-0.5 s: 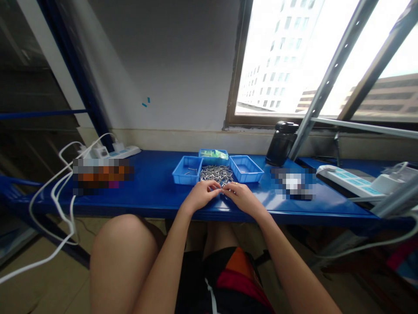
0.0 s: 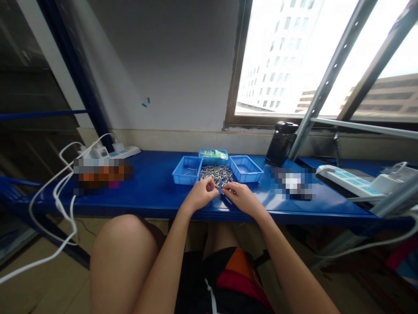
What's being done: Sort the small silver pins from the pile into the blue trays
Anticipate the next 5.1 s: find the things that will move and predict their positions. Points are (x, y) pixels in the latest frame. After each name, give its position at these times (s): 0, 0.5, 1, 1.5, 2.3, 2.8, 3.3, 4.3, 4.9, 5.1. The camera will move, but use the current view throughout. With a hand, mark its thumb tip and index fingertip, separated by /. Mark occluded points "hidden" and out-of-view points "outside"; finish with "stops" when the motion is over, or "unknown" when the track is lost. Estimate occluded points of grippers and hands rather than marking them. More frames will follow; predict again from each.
left hand: (216, 192)/(214, 190) (220, 189)/(219, 190) (220, 188)/(219, 190) (220, 190)/(221, 190) (222, 190)/(221, 193) (219, 188)/(219, 191) (219, 186)/(218, 190) (221, 190)/(221, 188) (225, 196)/(229, 189) (225, 196)/(229, 191)

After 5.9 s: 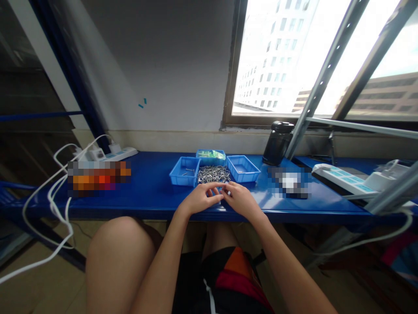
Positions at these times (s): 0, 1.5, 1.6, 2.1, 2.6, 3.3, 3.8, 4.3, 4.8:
left hand: (222, 196)/(226, 186) (220, 192)/(223, 191) (221, 191)/(223, 191) (221, 191)/(220, 197) (218, 191)/(218, 194) (218, 190)/(219, 190) (219, 191)/(220, 191) (220, 191)/(218, 192) (216, 187)/(215, 192)

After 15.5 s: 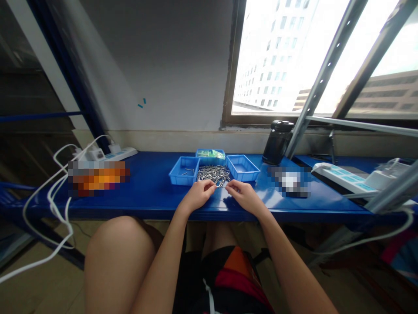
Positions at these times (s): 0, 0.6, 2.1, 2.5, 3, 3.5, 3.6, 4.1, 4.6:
small silver pin: (221, 187) (221, 188) (220, 188) (229, 168) (237, 169) (240, 170) stops
right hand: (227, 188)/(227, 192) (227, 189)/(226, 191) (226, 191)/(225, 193) (233, 169)/(232, 171) (236, 169)/(240, 175) (222, 189)/(220, 185) (222, 190)/(218, 185) (222, 190)/(219, 188) (224, 189)/(222, 191)

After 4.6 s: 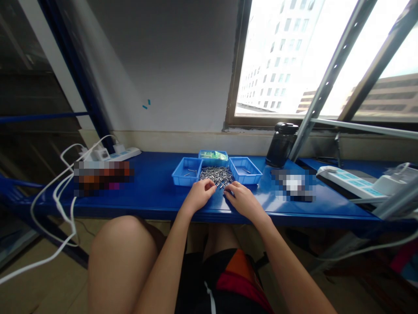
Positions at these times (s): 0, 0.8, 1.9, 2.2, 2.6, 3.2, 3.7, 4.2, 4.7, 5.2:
left hand: (216, 187)/(216, 190) (217, 187)/(216, 190) (216, 187)/(216, 190) (218, 190)/(219, 184) (220, 191)/(222, 196) (222, 194)/(223, 194) (221, 194)/(224, 194) (221, 191)/(219, 194) (221, 192)/(221, 196) (218, 190)/(218, 194)

